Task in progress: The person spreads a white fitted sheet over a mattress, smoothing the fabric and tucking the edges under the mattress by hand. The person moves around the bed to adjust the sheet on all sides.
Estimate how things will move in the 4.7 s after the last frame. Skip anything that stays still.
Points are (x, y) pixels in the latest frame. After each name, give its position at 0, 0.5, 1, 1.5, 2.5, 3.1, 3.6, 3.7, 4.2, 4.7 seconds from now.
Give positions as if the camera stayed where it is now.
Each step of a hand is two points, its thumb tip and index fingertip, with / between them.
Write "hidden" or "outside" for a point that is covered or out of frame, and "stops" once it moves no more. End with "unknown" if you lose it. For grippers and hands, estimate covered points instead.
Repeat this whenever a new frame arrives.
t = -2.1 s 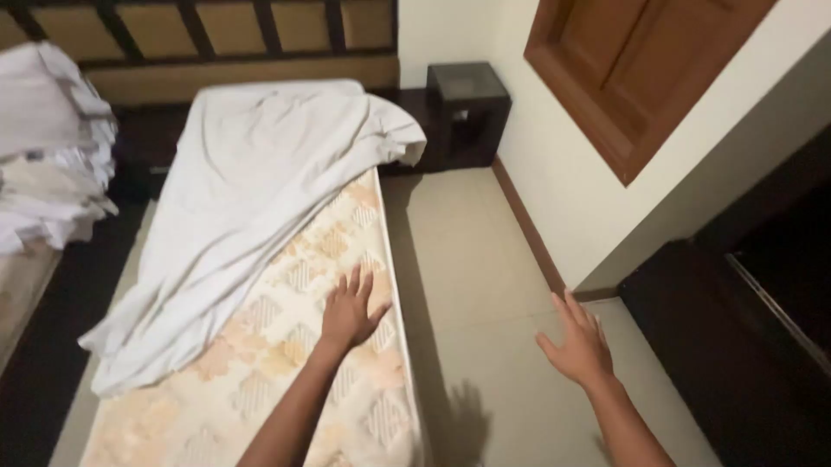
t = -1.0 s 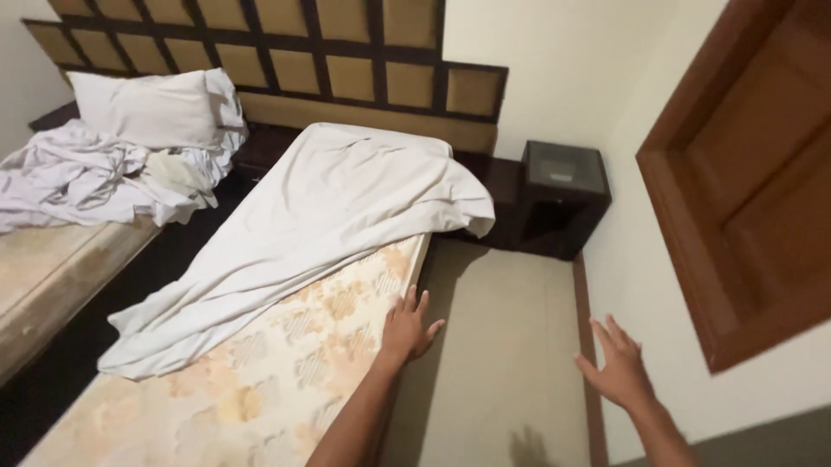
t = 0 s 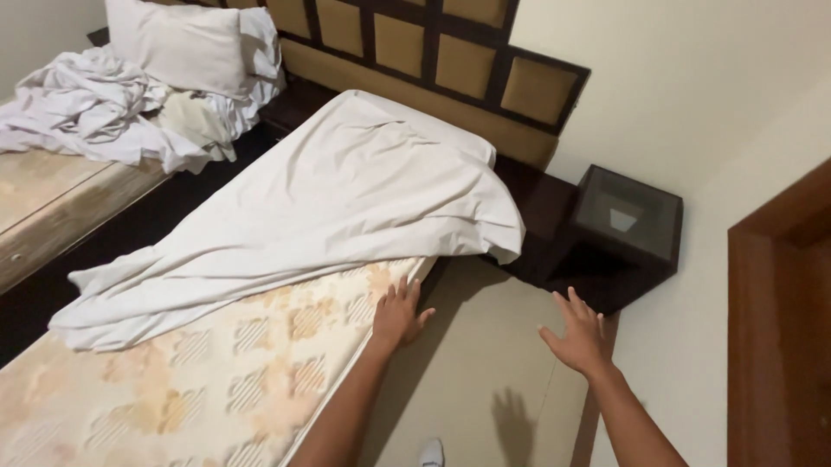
white bed sheet: (344, 201) (344, 201) (344, 201) (344, 201) (397, 173) (382, 164) (353, 168) (342, 168) (335, 179) (333, 189)
left hand: (432, 311)/(415, 279) (452, 245)/(439, 221) (484, 210)/(472, 190) (489, 194)/(480, 179) (505, 183)/(502, 186) (468, 159)/(472, 157) (399, 175)/(401, 166) (386, 181)/(387, 170) (363, 185)/(361, 183) (373, 193)/(365, 186)
right hand: (541, 329)/(557, 291) (545, 252)/(556, 224) (556, 208)/(563, 188) (541, 200)/(547, 184) (514, 197)/(518, 191) (492, 170)/(487, 161) (423, 172)/(413, 166) (408, 170)/(398, 165) (374, 177)/(367, 176) (393, 177)/(388, 172)

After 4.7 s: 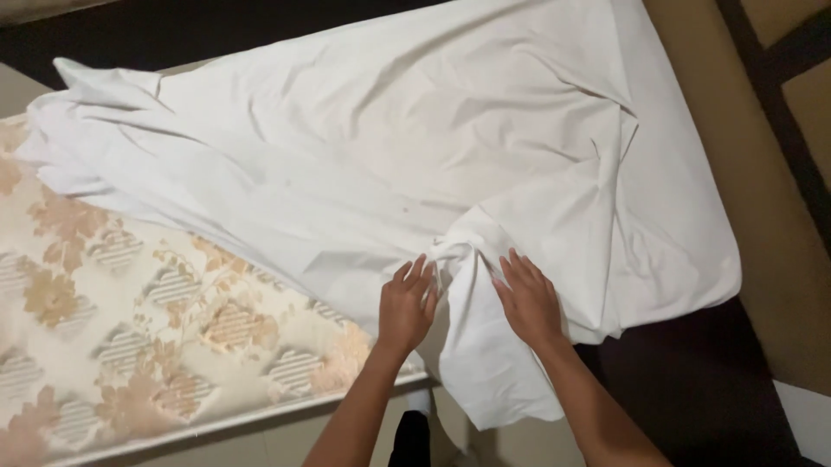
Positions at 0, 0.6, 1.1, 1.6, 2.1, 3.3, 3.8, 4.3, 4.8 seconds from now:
white bed sheet: (448, 162) (448, 162) (448, 162) (421, 207) (397, 164) (401, 186) (423, 184) (423, 182) (436, 192)
left hand: (431, 290)/(431, 265) (391, 369)/(387, 342) (384, 353)/(388, 323) (379, 336)/(385, 323) (308, 277)/(309, 266) (341, 354)/(340, 324) (405, 368)/(400, 330) (448, 356)/(449, 300) (403, 350)/(397, 310)
right hand: (497, 283)/(503, 260) (462, 376)/(471, 335) (423, 357)/(438, 319) (418, 345)/(420, 320) (366, 277)/(368, 250) (381, 344)/(374, 331) (461, 320)/(457, 308) (467, 327)/(474, 301) (495, 319)/(493, 294)

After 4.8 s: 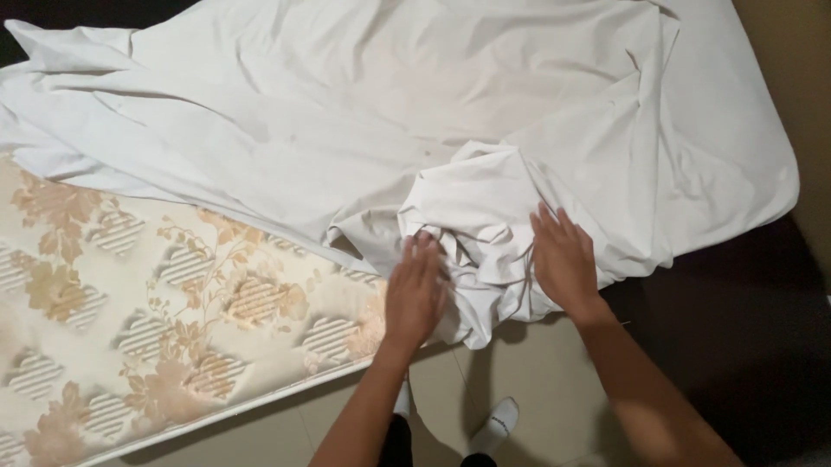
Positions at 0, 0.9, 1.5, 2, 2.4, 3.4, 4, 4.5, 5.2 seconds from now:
white bed sheet: (454, 123) (400, 105) (389, 114) (387, 121) (392, 115) (434, 124) (437, 130) (445, 130) (457, 131)
left hand: (443, 286)/(432, 242) (344, 227)/(348, 213) (365, 259)/(364, 234) (367, 269)/(364, 236) (425, 285)/(411, 245) (441, 276)/(454, 241) (446, 274)/(459, 256) (458, 279)/(472, 240) (452, 294)/(461, 253)
right hand: (538, 243)/(533, 217) (446, 217)/(439, 209) (430, 255)/(421, 219) (423, 269)/(409, 251) (464, 207)/(460, 195) (475, 275)/(493, 224) (475, 290)/(469, 258) (556, 255)/(557, 225) (480, 306)/(488, 256)

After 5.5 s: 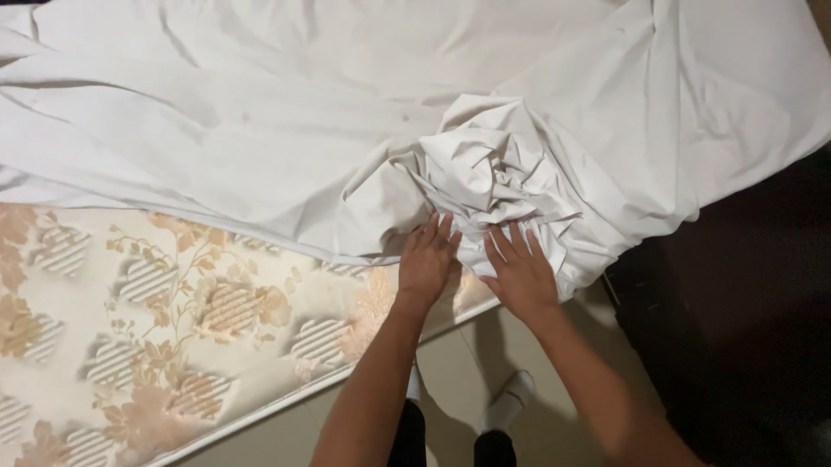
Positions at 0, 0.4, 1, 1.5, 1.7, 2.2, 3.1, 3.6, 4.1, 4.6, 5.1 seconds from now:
white bed sheet: (441, 91) (420, 81) (366, 73) (372, 44) (383, 35) (426, 3) (459, 6) (446, 16) (427, 16) outside (286, 44)
left hand: (447, 256)/(457, 232) (436, 284)/(451, 254) (298, 342)/(298, 298) (364, 291)/(367, 249) (414, 281)/(409, 232) (468, 211)/(478, 144) (479, 160)/(478, 116) (464, 231)/(469, 185) (443, 212)/(454, 200) (344, 213)/(353, 187) (151, 265)/(146, 240)
right hand: (484, 281)/(489, 238) (474, 282)/(463, 255) (339, 342)/(319, 309) (424, 271)/(398, 248) (494, 236)/(475, 203) (551, 149)/(544, 119) (487, 175)/(494, 125) (476, 213)/(479, 166) (477, 214)/(467, 192) (394, 207)/(373, 178) (204, 250)/(171, 223)

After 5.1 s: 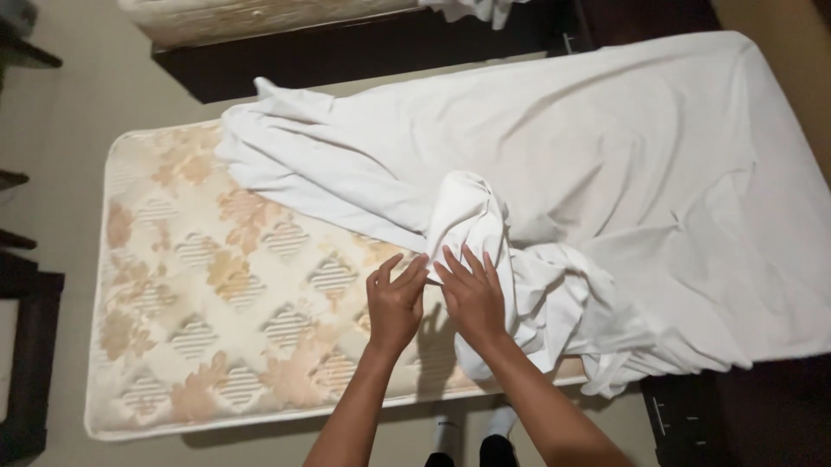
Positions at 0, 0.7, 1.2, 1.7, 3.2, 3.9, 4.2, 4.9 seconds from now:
white bed sheet: (545, 195) (518, 197) (561, 185) (571, 178) (548, 216) (521, 232) (522, 239) (533, 253)
left hand: (419, 285)/(428, 270) (432, 287)/(436, 261) (524, 294)/(528, 238) (513, 281)/(517, 236) (481, 348)/(506, 328) (468, 350)/(485, 325) (473, 351)/(483, 330) (433, 374)/(439, 361)
right hand: (445, 285)/(436, 264) (458, 276)/(449, 256) (542, 245)/(541, 226) (522, 287)/(531, 249) (502, 363)/(509, 325) (489, 376)/(497, 338) (487, 377)/(494, 342) (465, 394)/(459, 366)

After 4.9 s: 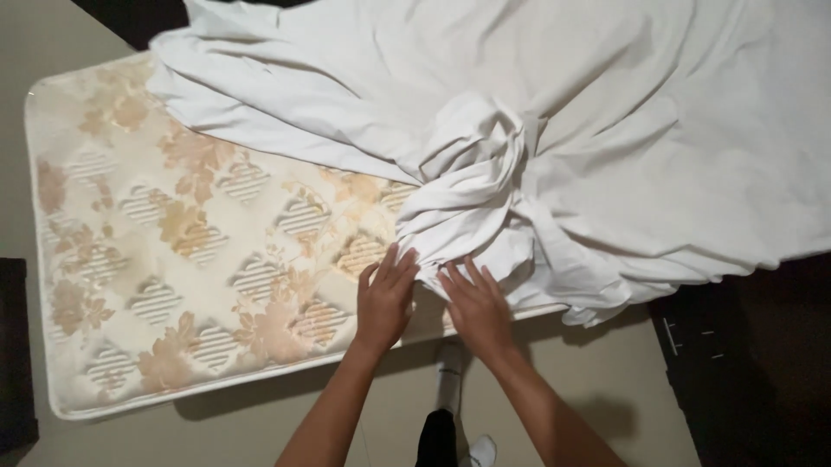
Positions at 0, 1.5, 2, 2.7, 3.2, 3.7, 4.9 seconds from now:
white bed sheet: (519, 130) (495, 154) (498, 156) (514, 180) (513, 179) (545, 198) (594, 262)
left hand: (412, 282)/(418, 267) (410, 368)/(409, 332) (501, 325)/(513, 289) (539, 340)/(534, 276) (542, 316)/(547, 299) (615, 403)/(622, 385) outside
right hand: (451, 302)/(441, 272) (486, 357)/(491, 316) (546, 331)/(560, 290) (546, 337)/(562, 286) (557, 330)/(550, 307) (638, 395)/(624, 363) outside/(673, 444)

